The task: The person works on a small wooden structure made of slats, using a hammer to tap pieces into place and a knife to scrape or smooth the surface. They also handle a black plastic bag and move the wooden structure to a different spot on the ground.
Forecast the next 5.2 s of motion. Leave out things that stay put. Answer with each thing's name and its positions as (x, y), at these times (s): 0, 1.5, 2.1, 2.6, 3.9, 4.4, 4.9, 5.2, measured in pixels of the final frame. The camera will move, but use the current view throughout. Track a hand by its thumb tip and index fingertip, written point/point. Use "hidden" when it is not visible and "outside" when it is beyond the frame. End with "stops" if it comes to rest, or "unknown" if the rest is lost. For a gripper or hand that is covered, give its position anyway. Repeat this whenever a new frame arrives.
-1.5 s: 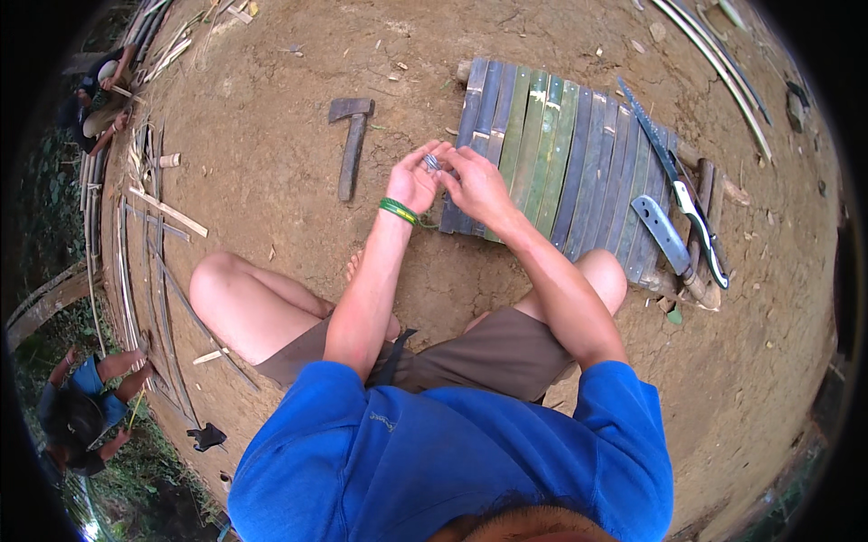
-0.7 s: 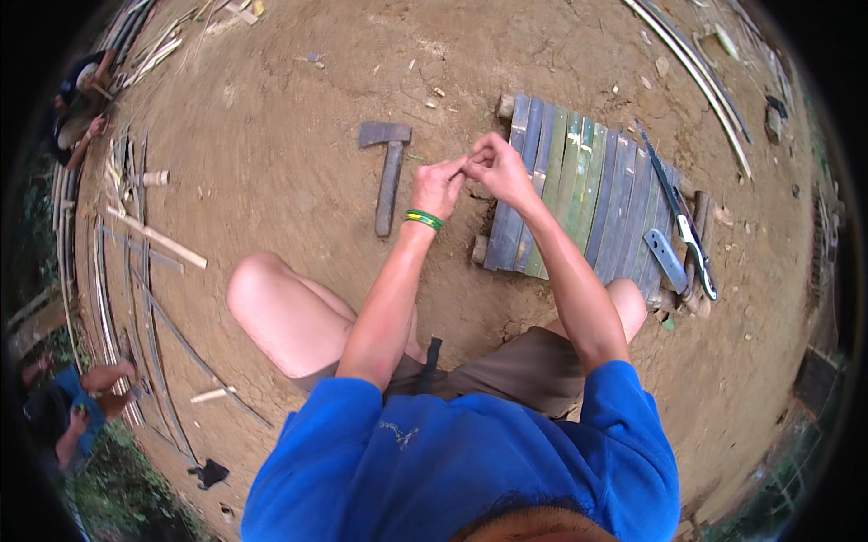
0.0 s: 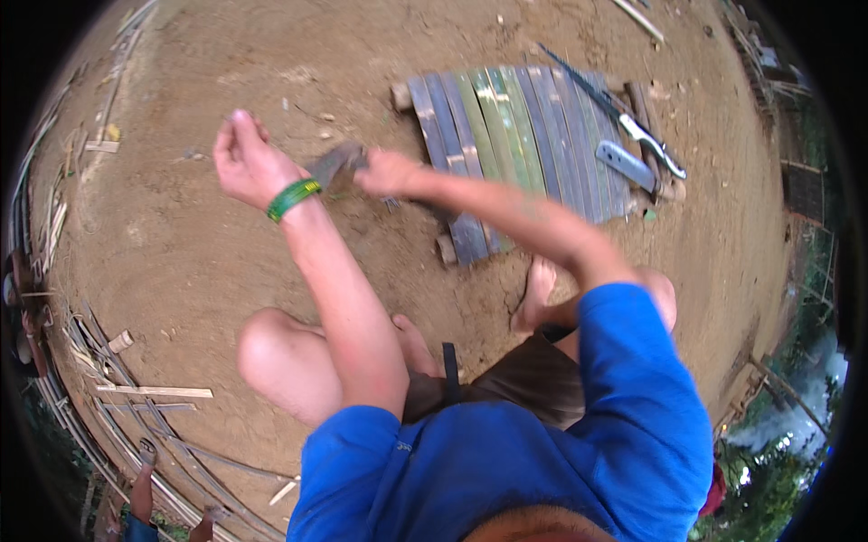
hatchet with wooden handle: (347, 163) (547, 109) (477, 64) (502, 59) (487, 73) (490, 78) stops
left hand: (240, 116)/(237, 119) (431, 73)/(423, 70) (434, 76)/(425, 71) (429, 77)/(420, 71) (438, 77)/(431, 73) (440, 77)/(433, 74) (427, 76)/(418, 72) (431, 76)/(422, 72)
right hand: (355, 178)/(368, 156) (518, 93)/(518, 96) (452, 65)/(464, 65) (478, 58)/(483, 61) (470, 78)/(474, 68) (473, 80)/(473, 67) (472, 83)/(476, 72) (474, 85)/(477, 73)

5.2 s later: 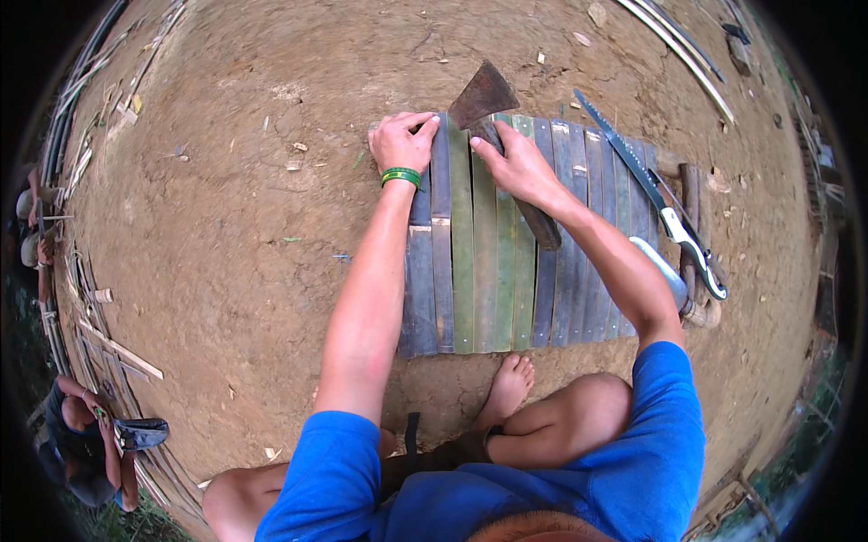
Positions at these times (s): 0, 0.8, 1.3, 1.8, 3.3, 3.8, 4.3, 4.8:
hatchet with wooden handle: (499, 142) (481, 124) (507, 139) (548, 165) (556, 168) (525, 169) (486, 140) (498, 140)
left hand: (436, 121)/(427, 115) (439, 123)/(434, 117) (442, 120)/(435, 114) (433, 119)/(423, 114) (439, 133)/(433, 129) (438, 137)/(435, 130) (440, 139)/(437, 131) (433, 144)/(421, 122)
right hand: (476, 141)/(492, 126) (463, 126)/(477, 116) (483, 140)/(496, 132) (522, 164)/(532, 146) (531, 171)/(543, 160) (503, 164)/(514, 154) (469, 144)/(478, 126) (474, 139)/(486, 134)

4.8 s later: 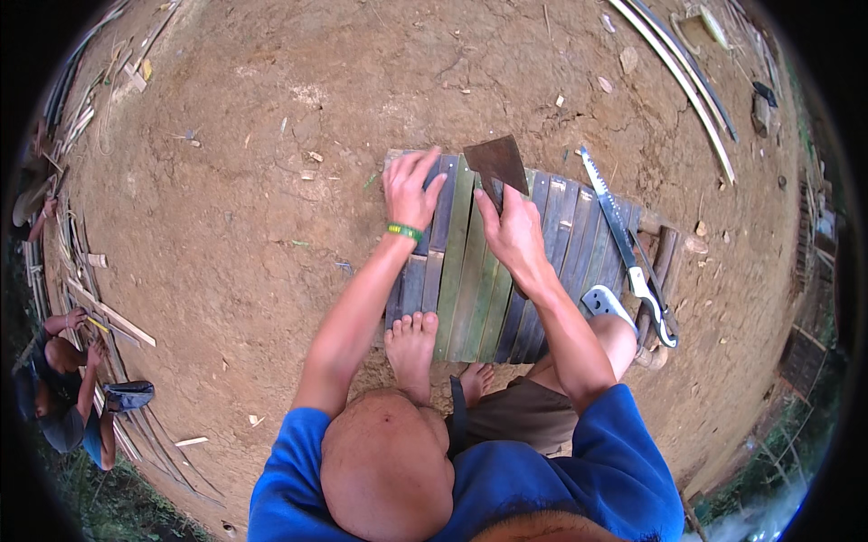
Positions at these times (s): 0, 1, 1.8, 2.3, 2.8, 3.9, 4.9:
hatchet with wooden handle: (502, 199) (487, 194) (480, 186) (495, 189) (536, 233) (511, 220) (522, 224)
small steel nail: hidden hidden hidden hidden hidden (300, 260) (420, 164)
left hand: (443, 179)/(436, 156) (447, 200)/(423, 165) (450, 201)/(412, 168) (425, 211)/(403, 180) (356, 265)/(349, 257) (297, 254)/(293, 243) (411, 165)/(407, 160)
right hand: (481, 195)/(493, 189) (467, 194)/(479, 173) (469, 190)/(483, 182) (474, 190)/(490, 185) (506, 224)/(513, 228) (491, 204)/(494, 209) (503, 209)/(503, 218)

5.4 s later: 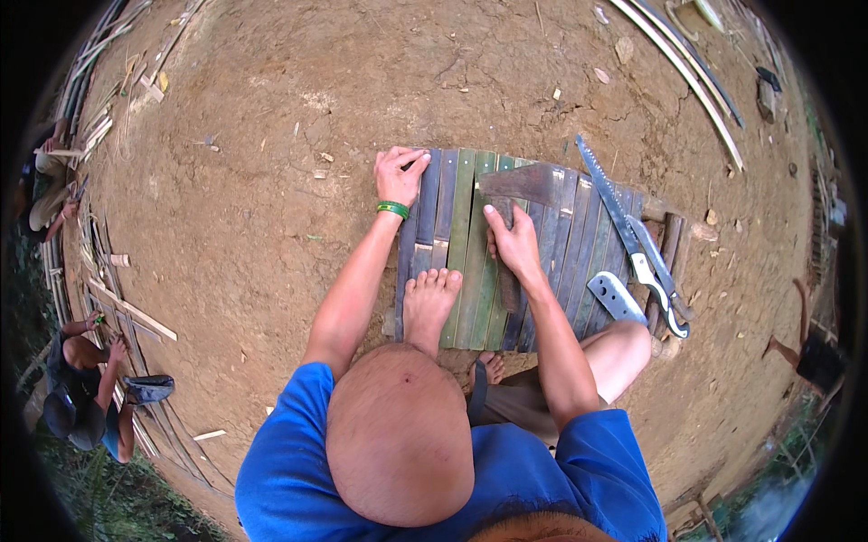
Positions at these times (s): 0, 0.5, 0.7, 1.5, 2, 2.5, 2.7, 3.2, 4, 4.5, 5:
hatchet with wooden handle: (511, 217) (486, 202) (483, 197) (459, 174) (462, 176) (460, 169) (476, 173) (469, 171) (449, 172) (517, 188) (544, 221)
left hand: (427, 159)/(422, 152) (426, 160)/(423, 154) (427, 160)/(425, 154) (430, 164)/(428, 157) (433, 165)/(432, 157) (432, 163)/(429, 151) (427, 180)/(395, 161) (429, 196)/(387, 183) (429, 190)/(387, 175) (394, 216)/(362, 204) (364, 267)/(358, 267)
right hand: (487, 208)/(490, 216) (464, 199)/(474, 191) (462, 195)/(474, 190) (446, 179)/(463, 166) (446, 177)/(463, 168) (448, 173)/(462, 165) (459, 177)/(471, 167) (452, 173)/(464, 159) (448, 178)/(466, 169) (489, 181)/(511, 168) (519, 211)/(525, 217)

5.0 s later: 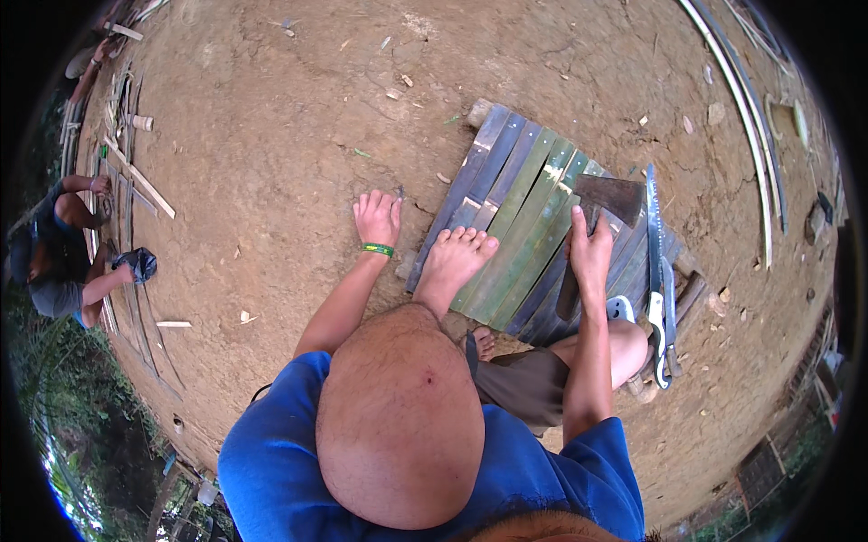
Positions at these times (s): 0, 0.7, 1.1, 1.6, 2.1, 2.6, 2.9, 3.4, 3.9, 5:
hatchet with wooden handle: (594, 228) (565, 208) (561, 208) (559, 205) (556, 199) (539, 178) (543, 176) (547, 180) (540, 169) (538, 134)
small steel nail: hidden (480, 126) (488, 107) (498, 109) stops
left hand: (397, 202)/(391, 200) (472, 133)/(474, 121) (484, 111)/(486, 104) (491, 114)/(493, 103) (491, 115)/(492, 104) (496, 119)/(495, 112) (494, 116)/(492, 109) stops
right hand: (576, 209)/(577, 216) (547, 195)/(552, 198) (544, 195)/(547, 198) (542, 191)/(546, 201) (537, 188)/(541, 191) (518, 168)/(533, 168) (528, 163)/(539, 163) (530, 166)/(534, 169) (523, 155)/(535, 156) (517, 131)/(529, 136)

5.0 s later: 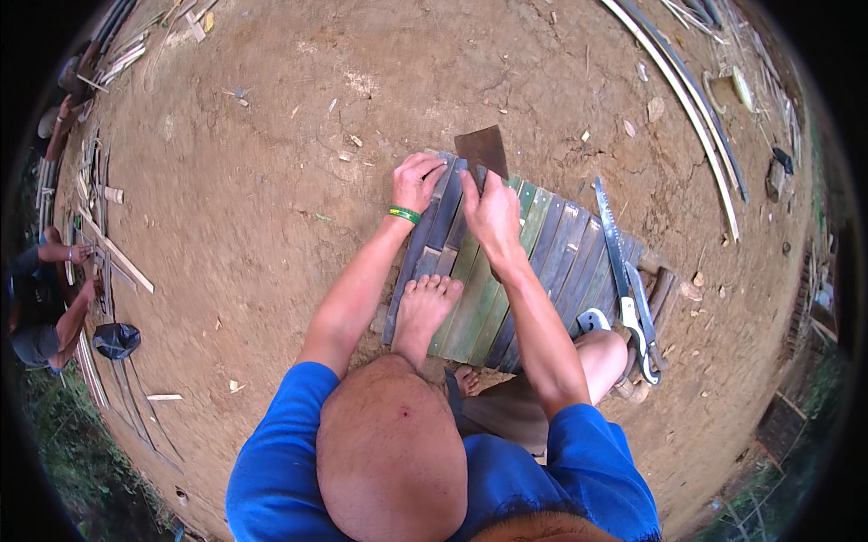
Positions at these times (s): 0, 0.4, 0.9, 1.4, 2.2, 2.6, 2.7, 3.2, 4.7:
hatchet with wooden handle: (484, 176) (490, 196) (470, 183) (483, 186) (509, 183) (497, 169) (494, 167) (508, 169) (525, 198)
left hand: (439, 168)/(436, 158) (429, 191)/(421, 205) (434, 191)/(430, 204) (427, 189)/(425, 203) (433, 191)/(431, 205) (431, 193)/(428, 209) (434, 192)/(430, 209) (433, 192)/(429, 209) (362, 252)/(356, 248)
right hand: (464, 178)/(477, 179) (465, 186)/(475, 175) (463, 184)/(475, 175) (459, 187)/(474, 179) (504, 189)/(516, 168) (493, 172)/(494, 154) (503, 172)/(502, 153) (487, 167)/(500, 152) (513, 208)/(530, 204)

